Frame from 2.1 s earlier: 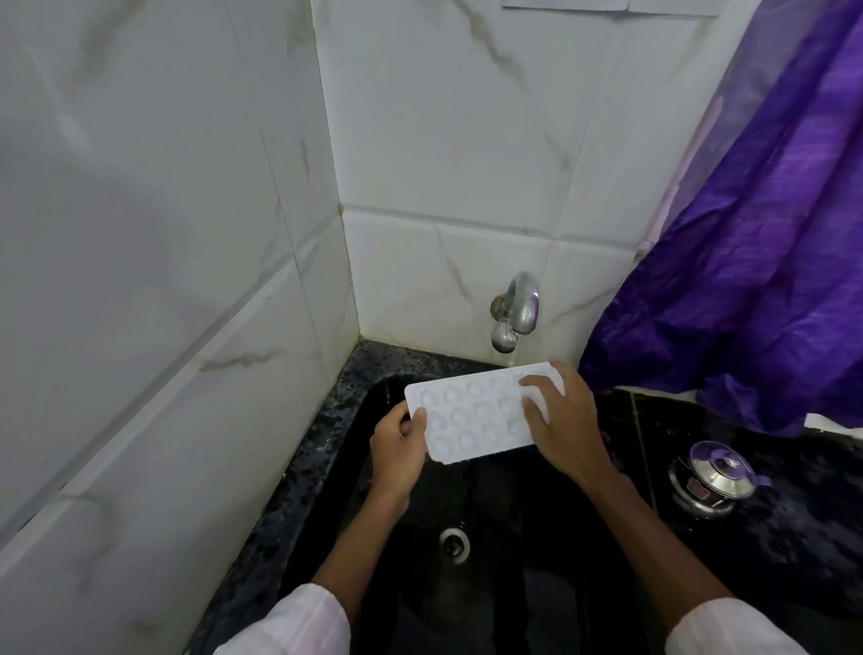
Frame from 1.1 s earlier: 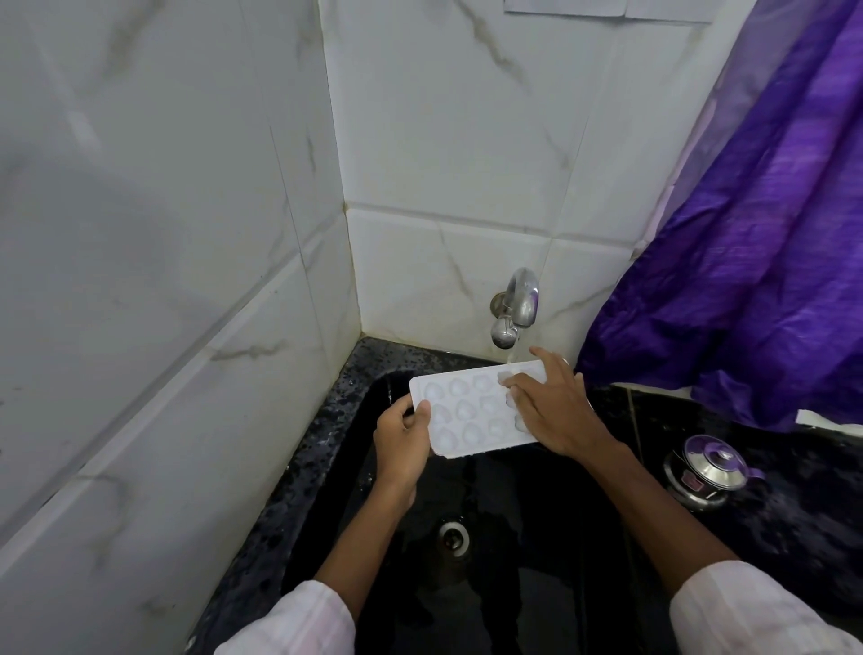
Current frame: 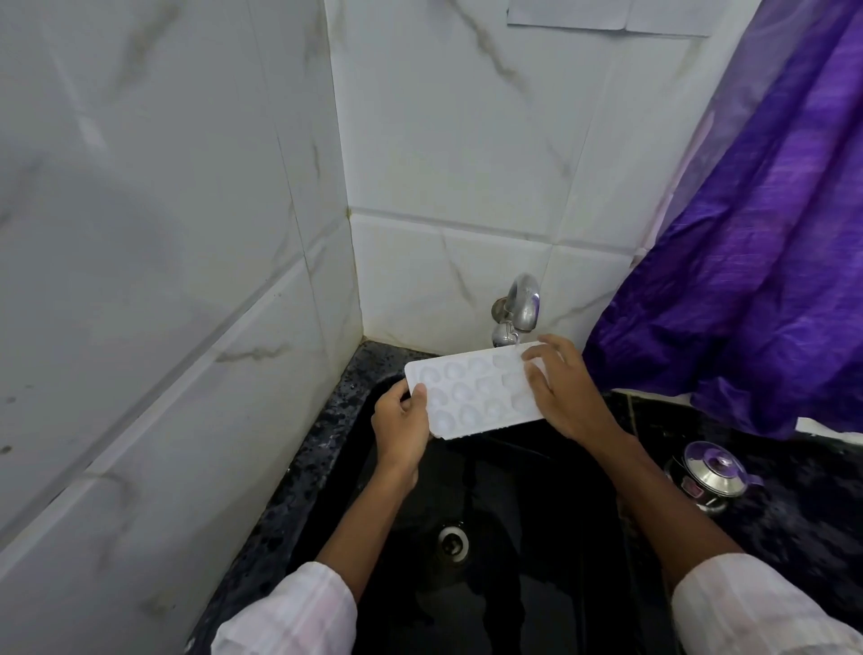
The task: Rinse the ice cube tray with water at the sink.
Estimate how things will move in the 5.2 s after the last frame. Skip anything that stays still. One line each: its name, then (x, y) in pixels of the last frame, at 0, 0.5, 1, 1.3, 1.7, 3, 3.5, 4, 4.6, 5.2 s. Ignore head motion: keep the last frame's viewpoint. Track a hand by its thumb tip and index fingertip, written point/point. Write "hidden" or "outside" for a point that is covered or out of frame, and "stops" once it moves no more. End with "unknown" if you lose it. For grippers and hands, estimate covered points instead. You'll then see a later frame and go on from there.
white plastic ice cube tray: (485, 389) (486, 377) (482, 379) (485, 381) (489, 381) (480, 368) (482, 369) (482, 372) (492, 433) (516, 426)
left hand: (420, 384)/(433, 378) (419, 372)/(433, 369) (413, 375)/(428, 371) (417, 375)/(432, 370) (420, 379)/(433, 376) (411, 375)/(426, 370) (412, 376)/(426, 370) (412, 380)/(426, 376) (415, 423)/(427, 427) (425, 423)/(431, 408)
right hand: (530, 368)/(525, 364) (515, 378)/(502, 374) (510, 382)/(497, 379) (502, 389)/(497, 379) (506, 385)/(500, 378) (510, 375)/(509, 380) (519, 371)/(507, 385) (516, 379)/(512, 389) (561, 423)/(556, 421) (582, 438)/(599, 443)

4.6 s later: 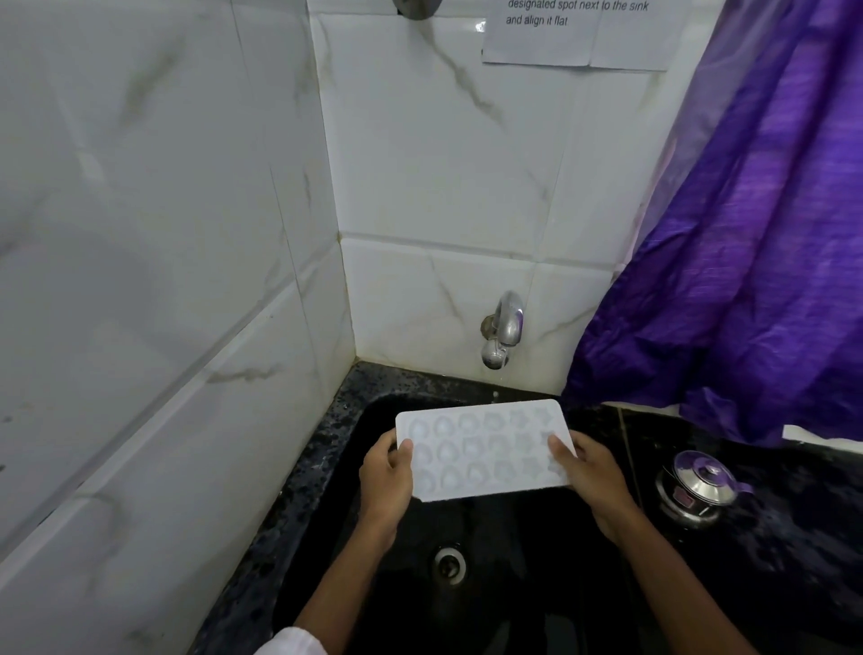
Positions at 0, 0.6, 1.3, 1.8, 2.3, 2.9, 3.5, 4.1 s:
white plastic ice cube tray: (483, 448) (506, 440) (481, 495) (438, 542) (468, 462) (444, 437) stops
left hand: (406, 440)/(419, 444) (415, 440)/(422, 424) (454, 515)/(448, 505) (420, 504)/(436, 487) (394, 480)/(397, 469) (367, 445)/(374, 430) (366, 443)/(367, 422) (365, 443)/(367, 426)
right hand: (550, 436)/(546, 434) (571, 450)/(587, 454) (513, 556)/(525, 542) (504, 476)/(523, 446) (552, 440)/(552, 433) (504, 413)/(501, 400) (500, 405)/(492, 404) (508, 399)/(492, 394)

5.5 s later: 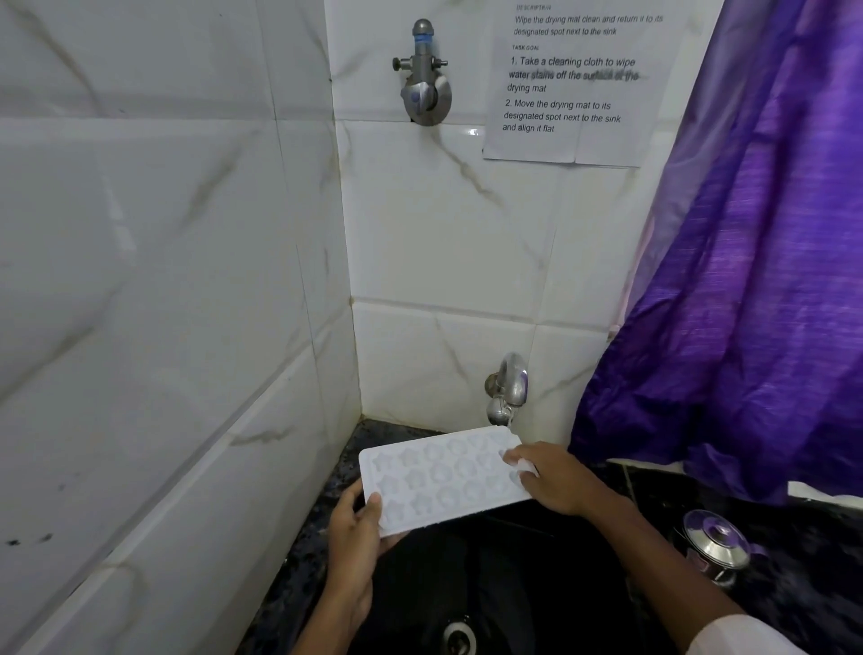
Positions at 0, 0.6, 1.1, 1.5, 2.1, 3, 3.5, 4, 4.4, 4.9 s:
white plastic ice cube tray: (449, 478) (445, 476) (442, 467) (443, 453) (439, 454) (438, 457) (445, 493) (459, 523) (463, 518) (470, 495)
left hand: (376, 493)/(376, 478) (372, 490)/(377, 475) (369, 483)/(374, 468) (373, 473)/(377, 460) (370, 473)/(375, 461) (368, 474)/(374, 459) (370, 503)/(374, 486) (383, 534)/(386, 513) (381, 532)/(382, 513) (387, 509)/(389, 494)
right hand: (515, 470)/(502, 451) (513, 469)/(501, 450) (509, 461)/(500, 444) (525, 445)/(512, 450) (509, 450)/(507, 444) (515, 452)/(508, 458) (530, 484)/(529, 469) (548, 530)/(542, 519) (549, 536)/(550, 527) (560, 510)/(560, 498)

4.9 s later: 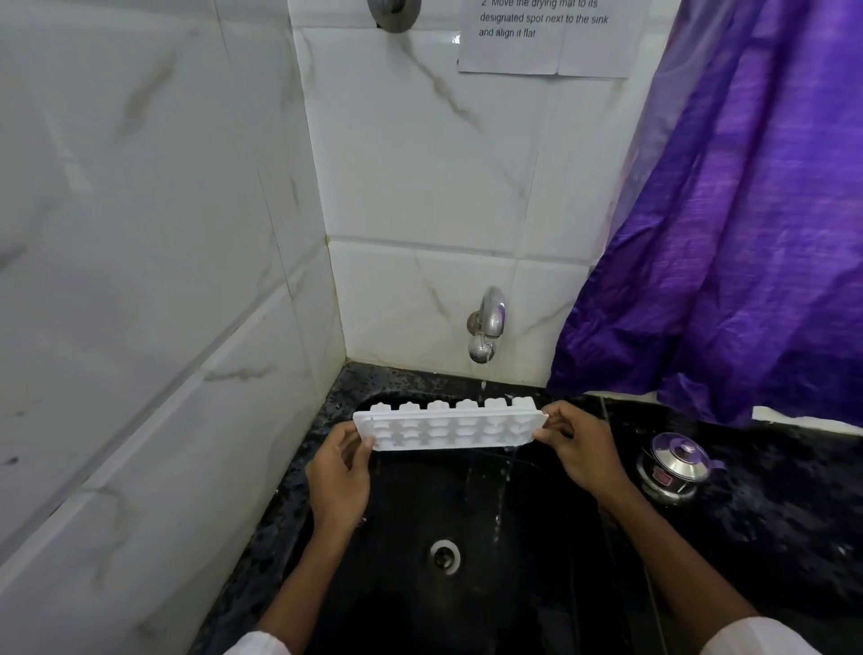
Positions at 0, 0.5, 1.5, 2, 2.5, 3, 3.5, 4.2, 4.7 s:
white plastic ice cube tray: (449, 424) (456, 432) (451, 418) (452, 419) (453, 420) (452, 420) (448, 413) (445, 397) (445, 398)
left hand: (368, 439)/(370, 425) (369, 453)/(374, 441) (388, 429)/(394, 417) (389, 429)/(394, 415) (390, 430)/(396, 415) (388, 430)/(395, 413) (384, 424)/(392, 411) (382, 414)/(388, 401) (380, 414)/(387, 401)
right hand: (535, 434)/(535, 424) (544, 436)/(541, 431) (502, 399)/(494, 388) (486, 393)/(477, 391) (486, 391)/(478, 388) (490, 391)/(476, 389) (492, 385)/(484, 375) (488, 384)/(475, 384) (488, 386)/(474, 384)

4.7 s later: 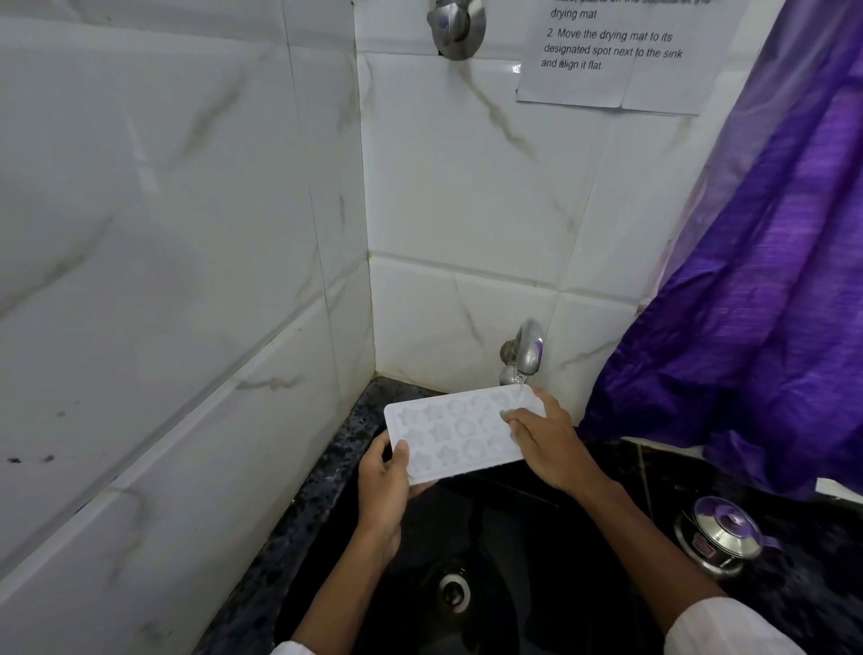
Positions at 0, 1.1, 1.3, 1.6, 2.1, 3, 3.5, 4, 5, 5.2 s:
white plastic ice cube tray: (471, 431) (464, 413) (466, 416) (465, 420) (469, 420) (464, 430) (484, 476) (491, 469) (503, 470) (503, 480)
left hand: (402, 440)/(410, 427) (398, 426)/(403, 413) (399, 429)/(405, 416) (398, 431)/(404, 419) (401, 430)/(407, 416) (398, 440)/(405, 425) (408, 472)/(416, 458) (412, 470)/(414, 460) (417, 479)/(422, 470) (419, 486)/(427, 464)
right hand: (516, 423)/(502, 419) (515, 419)/(504, 421) (514, 420)/(506, 427) (513, 420)/(514, 442) (526, 408)/(512, 419) (524, 422)/(520, 432) (554, 466)/(552, 457) (563, 473)/(568, 466) (579, 484)/(582, 475) (580, 492)/(585, 478)

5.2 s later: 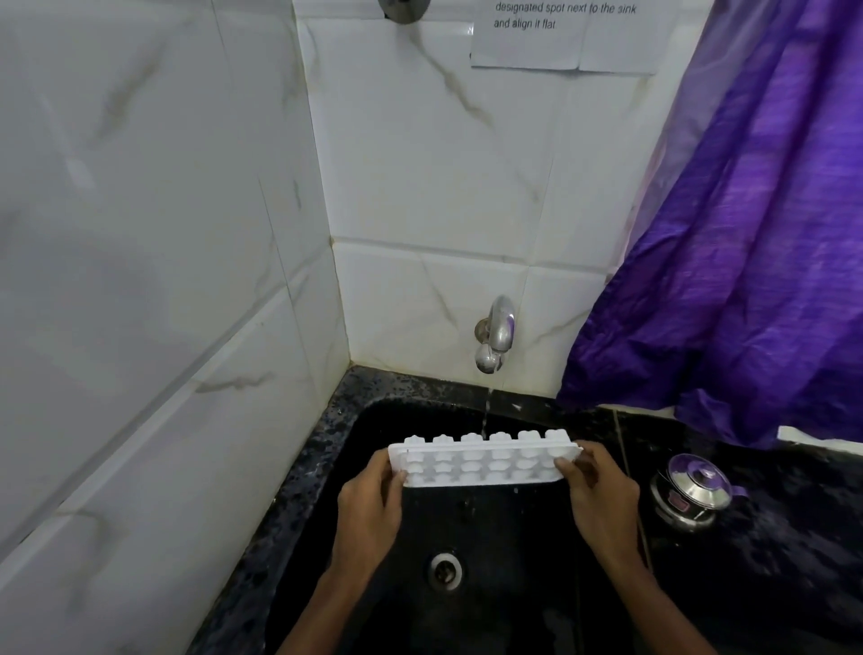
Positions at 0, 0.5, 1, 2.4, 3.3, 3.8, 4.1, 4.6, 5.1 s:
white plastic ice cube tray: (484, 458) (479, 436) (472, 426) (483, 415) (481, 392) (477, 391) (480, 391) (468, 386) (469, 385)
left hand: (400, 472)/(407, 450) (408, 436)/(415, 416) (402, 427)/(412, 414) (411, 416)/(417, 400) (408, 397)/(417, 383) (406, 399)/(413, 386) (406, 399)/(412, 387) (399, 395)/(406, 384) (397, 393)/(405, 382)
right hand: (559, 462)/(564, 448) (544, 423)/(551, 402) (503, 402)/(486, 393) (509, 405)/(493, 396) (508, 380)/(492, 388) (507, 382)/(489, 383) (506, 382)/(489, 386) (523, 384)/(507, 395) (514, 391)/(490, 393)

